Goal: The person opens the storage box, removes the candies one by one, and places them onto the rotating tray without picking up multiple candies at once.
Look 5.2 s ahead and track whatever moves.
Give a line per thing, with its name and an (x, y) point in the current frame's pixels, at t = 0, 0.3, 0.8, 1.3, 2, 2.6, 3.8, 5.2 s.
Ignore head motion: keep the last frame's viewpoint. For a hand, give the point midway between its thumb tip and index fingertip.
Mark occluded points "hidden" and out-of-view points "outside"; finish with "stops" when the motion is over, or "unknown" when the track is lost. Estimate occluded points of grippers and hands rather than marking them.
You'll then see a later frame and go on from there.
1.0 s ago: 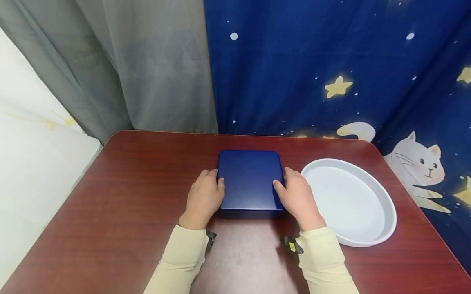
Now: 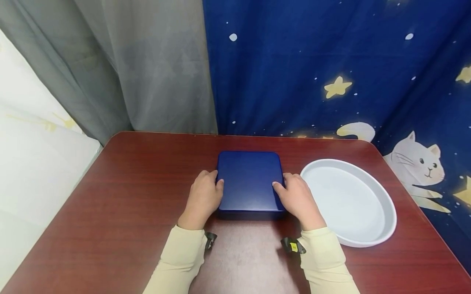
blue square tin lid: (250, 180) (251, 180) (252, 173) (252, 167) (253, 159) (260, 158) (245, 175) (163, 191)
left hand: (215, 176) (215, 175) (214, 169) (211, 163) (208, 155) (203, 152) (198, 165) (127, 182)
right hand: (276, 179) (277, 178) (278, 173) (282, 166) (286, 163) (290, 163) (280, 170) (186, 190)

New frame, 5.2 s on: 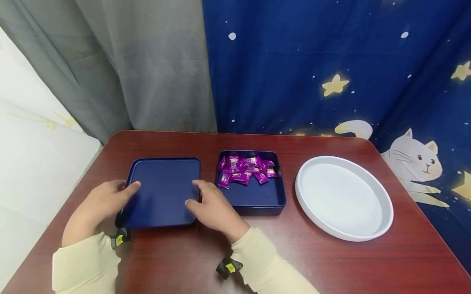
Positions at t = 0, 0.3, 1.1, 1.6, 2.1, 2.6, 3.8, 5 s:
blue square tin box: (250, 184) (250, 184) (250, 184) (248, 190) (252, 183) (250, 191) (255, 202) (254, 201)
left hand: (125, 183) (129, 186) (140, 180) (209, 168) (216, 169) (220, 171) (223, 180) (223, 178)
right hand: (185, 190) (180, 199) (179, 205) (222, 170) (258, 155) (259, 158) (255, 189) (256, 180)

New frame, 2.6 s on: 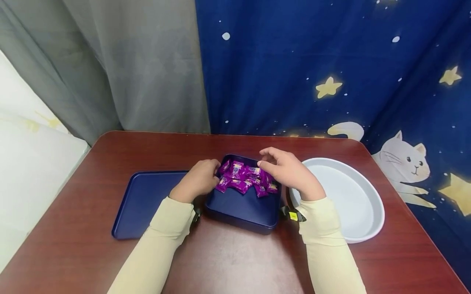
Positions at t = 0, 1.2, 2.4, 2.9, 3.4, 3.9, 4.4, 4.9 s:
blue square tin box: (244, 194) (249, 204) stops
purple wrapped candy: hidden hidden hidden (254, 178) (263, 175) (267, 178) (271, 179) (272, 221)
right hand: (253, 160) (249, 191) (250, 182) (251, 177) (259, 174) (263, 171) (267, 170) (262, 181)

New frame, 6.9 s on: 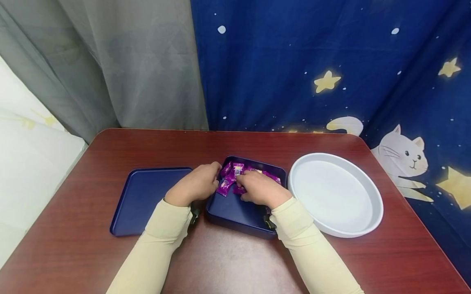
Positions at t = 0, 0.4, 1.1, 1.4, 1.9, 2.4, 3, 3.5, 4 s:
purple wrapped candy: (240, 189) (239, 189) (241, 186) (242, 185) (242, 185) (245, 178) (261, 174) (278, 170) (305, 171)
right hand: (237, 194) (235, 190) (237, 186) (238, 185) (238, 184) (244, 178) (259, 174) (277, 173) (302, 171)

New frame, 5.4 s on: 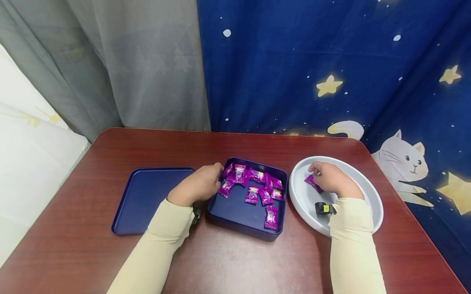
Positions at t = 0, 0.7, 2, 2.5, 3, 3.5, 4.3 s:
purple wrapped candy: (252, 194) (252, 194) (252, 194) (252, 196) (252, 198) (249, 198) (248, 185)
right hand: (308, 176) (284, 174) (247, 187) (243, 195) (245, 197) (246, 196) (246, 185)

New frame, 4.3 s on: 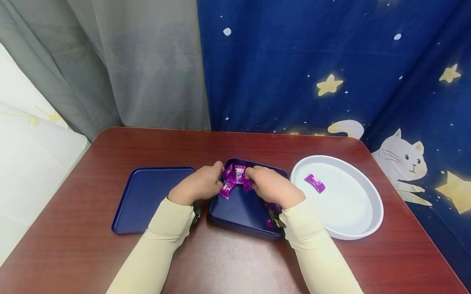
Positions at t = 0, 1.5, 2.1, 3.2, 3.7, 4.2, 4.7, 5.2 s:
purple wrapped candy: (249, 185) (260, 177) (271, 175) (306, 168) (307, 176) (307, 184) stops
right hand: (246, 184) (254, 175) (268, 169) (305, 167) (304, 174) (305, 176) (303, 170) (291, 168)

